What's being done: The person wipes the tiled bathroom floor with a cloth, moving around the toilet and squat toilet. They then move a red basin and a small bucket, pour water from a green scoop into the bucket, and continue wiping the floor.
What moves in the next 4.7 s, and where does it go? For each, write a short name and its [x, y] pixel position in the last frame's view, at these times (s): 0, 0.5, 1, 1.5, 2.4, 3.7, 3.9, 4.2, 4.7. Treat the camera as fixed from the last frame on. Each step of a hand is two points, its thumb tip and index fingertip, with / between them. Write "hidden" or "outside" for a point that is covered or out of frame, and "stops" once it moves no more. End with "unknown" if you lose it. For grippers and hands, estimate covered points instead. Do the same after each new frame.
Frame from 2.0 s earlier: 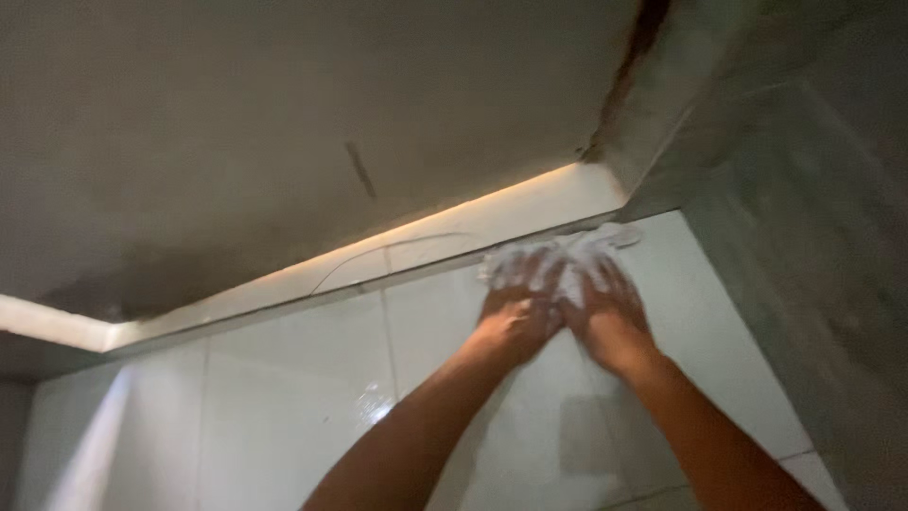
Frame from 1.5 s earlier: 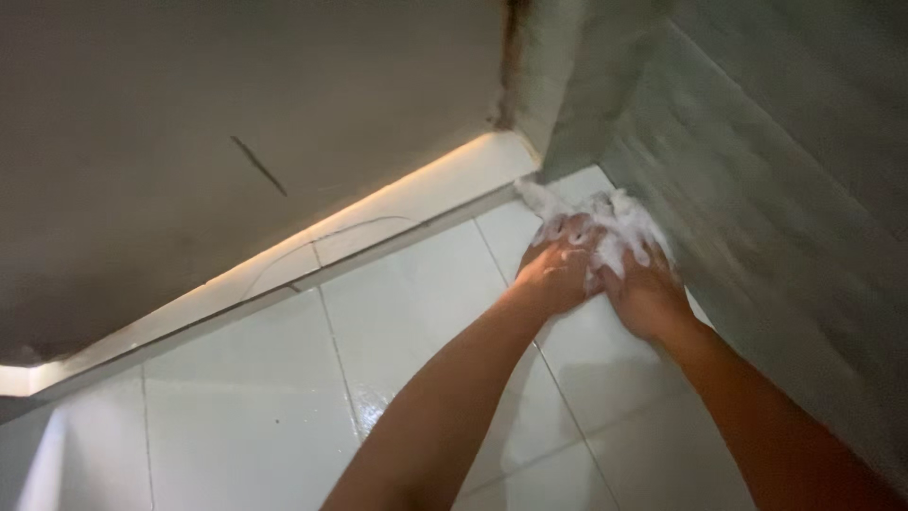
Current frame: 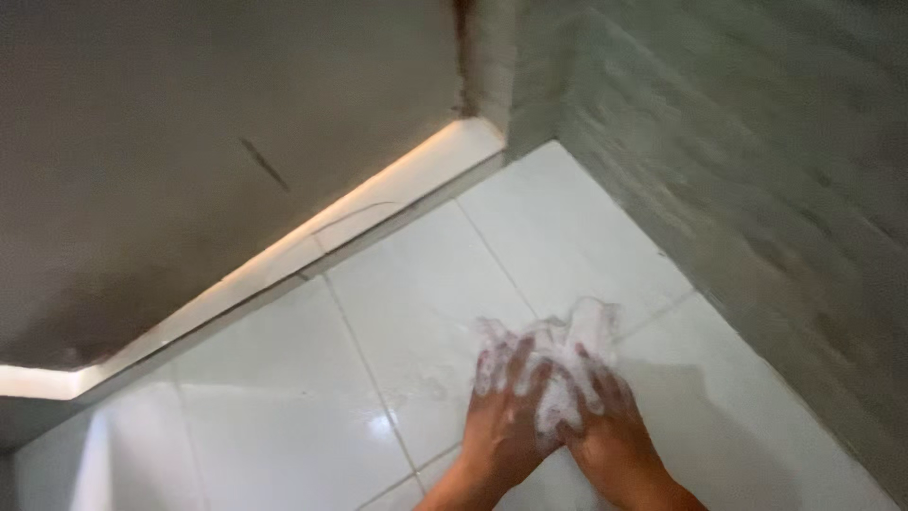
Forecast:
white soapy cloth: [553, 362] [483, 244] [392, 386] [292, 269] [162, 406] [595, 346] [616, 329] [696, 397] outside
left hand: [570, 424]/[546, 355] [494, 291]/[477, 235] [420, 435]/[383, 379] [304, 303]/[268, 266] [211, 445]/[149, 403] [619, 418]/[587, 330] [646, 404]/[611, 320] [744, 491]/[700, 393] outside
right hand: [549, 417]/[557, 358] [485, 280]/[501, 245] [408, 438]/[401, 375] [299, 299]/[305, 259] [192, 445]/[188, 389] [599, 389]/[606, 338] [622, 376]/[629, 326] [707, 454]/[713, 403] outside

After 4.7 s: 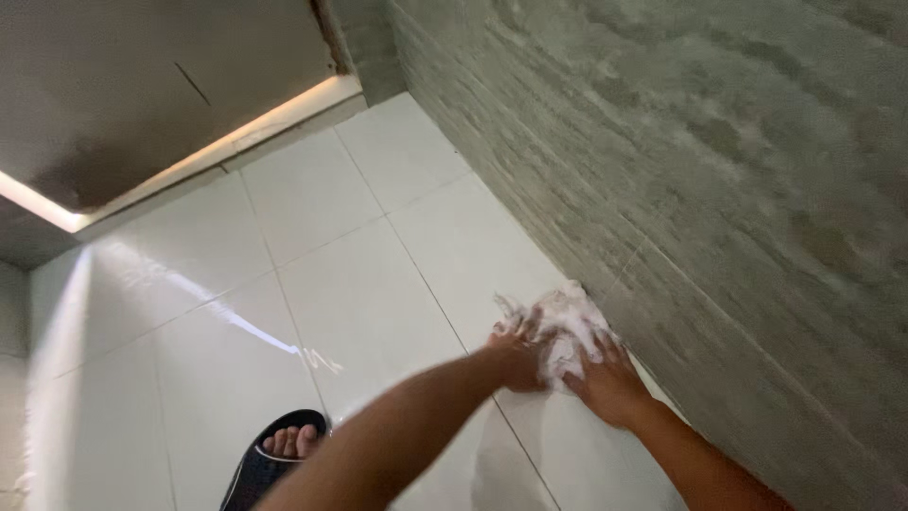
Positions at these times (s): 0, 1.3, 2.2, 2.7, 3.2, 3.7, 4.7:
white soapy cloth: [559, 331] [417, 190] [513, 295] [454, 211] [510, 301] [427, 293] [310, 171]
left hand: [552, 395]/[556, 331] [440, 206]/[425, 185] [550, 351]/[531, 302] [476, 228]/[453, 203] [527, 332]/[517, 300] [433, 335]/[425, 299] [318, 190]/[300, 165]
right hand: [564, 377]/[582, 346] [414, 229]/[412, 198] [514, 348]/[521, 307] [448, 263]/[453, 217] [512, 358]/[512, 322] [431, 356]/[427, 311] [312, 201]/[305, 174]

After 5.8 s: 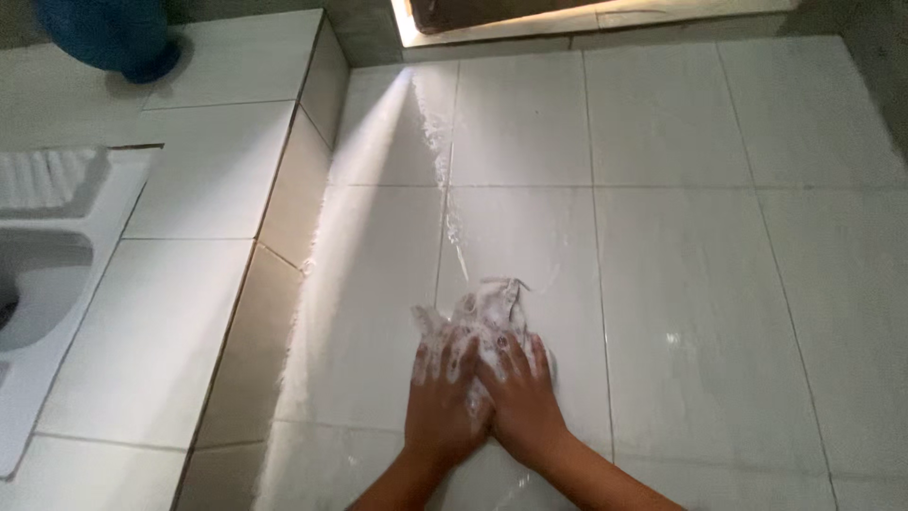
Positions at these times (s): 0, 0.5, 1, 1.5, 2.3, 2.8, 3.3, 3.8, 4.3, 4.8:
white soapy cloth: [480, 335] [493, 157] [569, 256] [647, 459] [375, 380] [385, 359] [354, 483] outside outside outside
left hand: [490, 386]/[471, 330] [494, 194]/[484, 154] [582, 298]/[567, 251] outside/[637, 461] [404, 432]/[373, 377] [402, 409]/[366, 363] outside/[332, 491] outside outside outside
right hand: [479, 398]/[471, 345] [481, 205]/[487, 162] [559, 326]/[560, 273] outside/[628, 486] [384, 466]/[375, 389] [409, 433]/[394, 367] outside/[354, 493] outside outside outside

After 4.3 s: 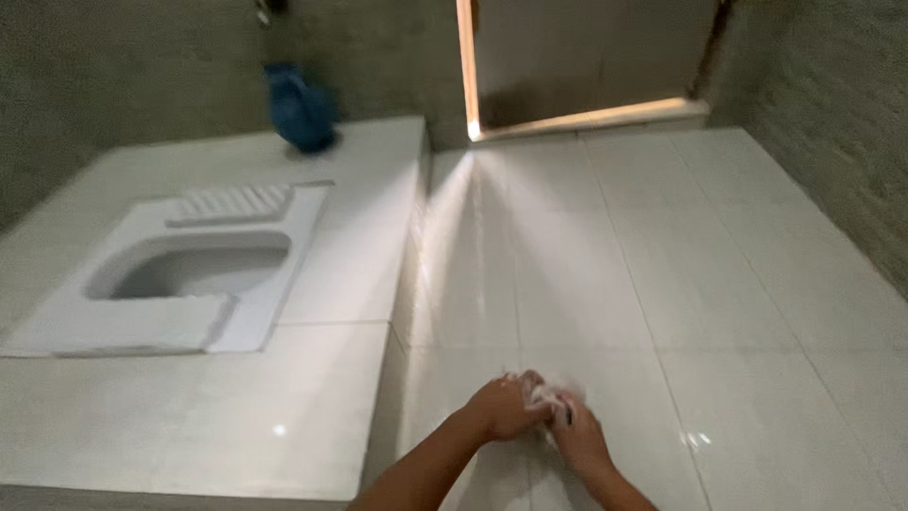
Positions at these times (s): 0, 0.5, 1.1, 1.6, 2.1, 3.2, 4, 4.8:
white soapy cloth: [546, 405] [427, 459] [389, 380] [466, 414] [635, 367] outside outside outside
left hand: [553, 402]/[544, 387] [435, 458]/[442, 425] [415, 411]/[408, 378] [517, 448]/[479, 384] [659, 440]/[656, 383] outside/[906, 407] outside outside
right hand: [549, 403]/[550, 393] [540, 441]/[540, 402] [556, 440]/[555, 399] [564, 426]/[571, 390] [603, 385]/[613, 358] [867, 414]/[907, 395] outside outside

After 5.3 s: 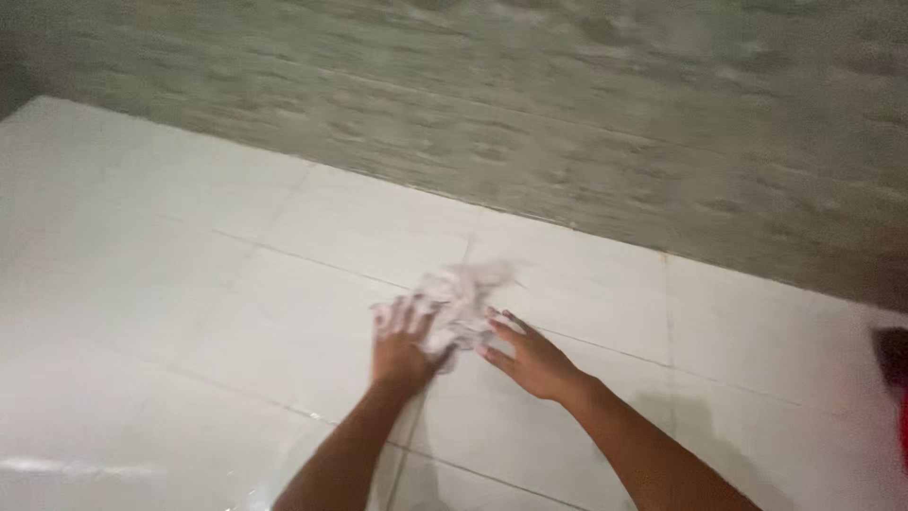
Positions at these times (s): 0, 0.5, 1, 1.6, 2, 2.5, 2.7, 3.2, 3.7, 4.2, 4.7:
white soapy cloth: [447, 308] [455, 340] [316, 395] [395, 411] [410, 390] outside outside [392, 327] [124, 412] [187, 430] [418, 371]
left hand: [455, 347]/[435, 303] [488, 370]/[455, 322] [345, 415]/[314, 378] [459, 429]/[411, 377] [472, 399]/[434, 345] [163, 469]/[104, 467] [154, 489]/[86, 508] [431, 333]/[411, 302] [170, 377]/[115, 367] [241, 391]/[185, 383] [460, 394]/[447, 349]
right hand: [487, 354]/[494, 322] [490, 343]/[498, 311] [520, 327]/[521, 289] [439, 344]/[434, 303] [450, 352]/[432, 315] [429, 335]/[415, 299] [412, 379]/[403, 316] [444, 409]/[439, 330] [451, 380]/[430, 293] [419, 408]/[398, 323] [578, 409]/[577, 371]

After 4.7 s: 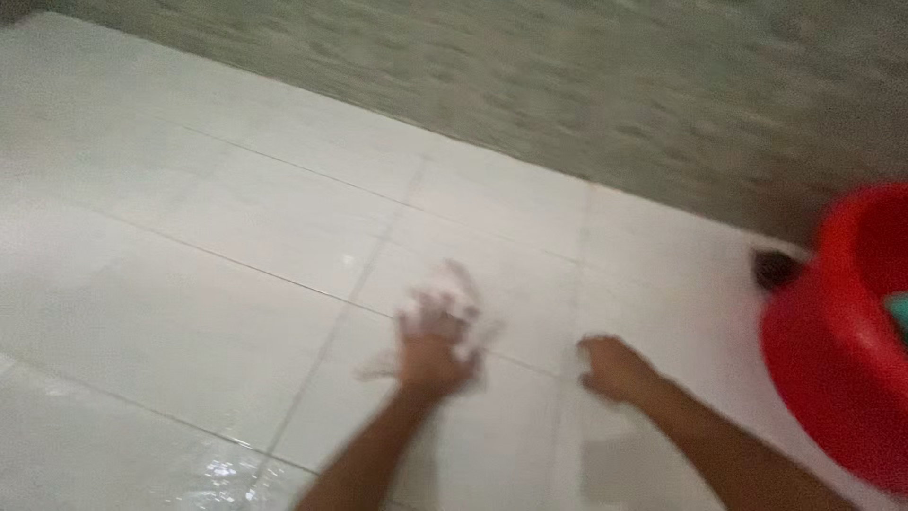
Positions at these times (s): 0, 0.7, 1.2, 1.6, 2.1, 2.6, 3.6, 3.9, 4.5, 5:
white soapy cloth: [437, 326] [474, 375] [672, 435] [359, 392] [343, 432] [578, 467] outside outside outside outside
left hand: [478, 352]/[467, 310] [516, 378]/[487, 338] [712, 490]/[710, 431] [402, 397]/[371, 357] [395, 412]/[353, 385] [643, 484]/[597, 423] outside outside outside/[575, 478] outside
right hand: [583, 381]/[582, 347] [666, 417]/[667, 377] [776, 482]/[771, 440] [636, 404]/[623, 366] [471, 390]/[452, 344] [626, 437]/[600, 377] outside/[460, 470] outside/[510, 483] outside/[683, 471] outside

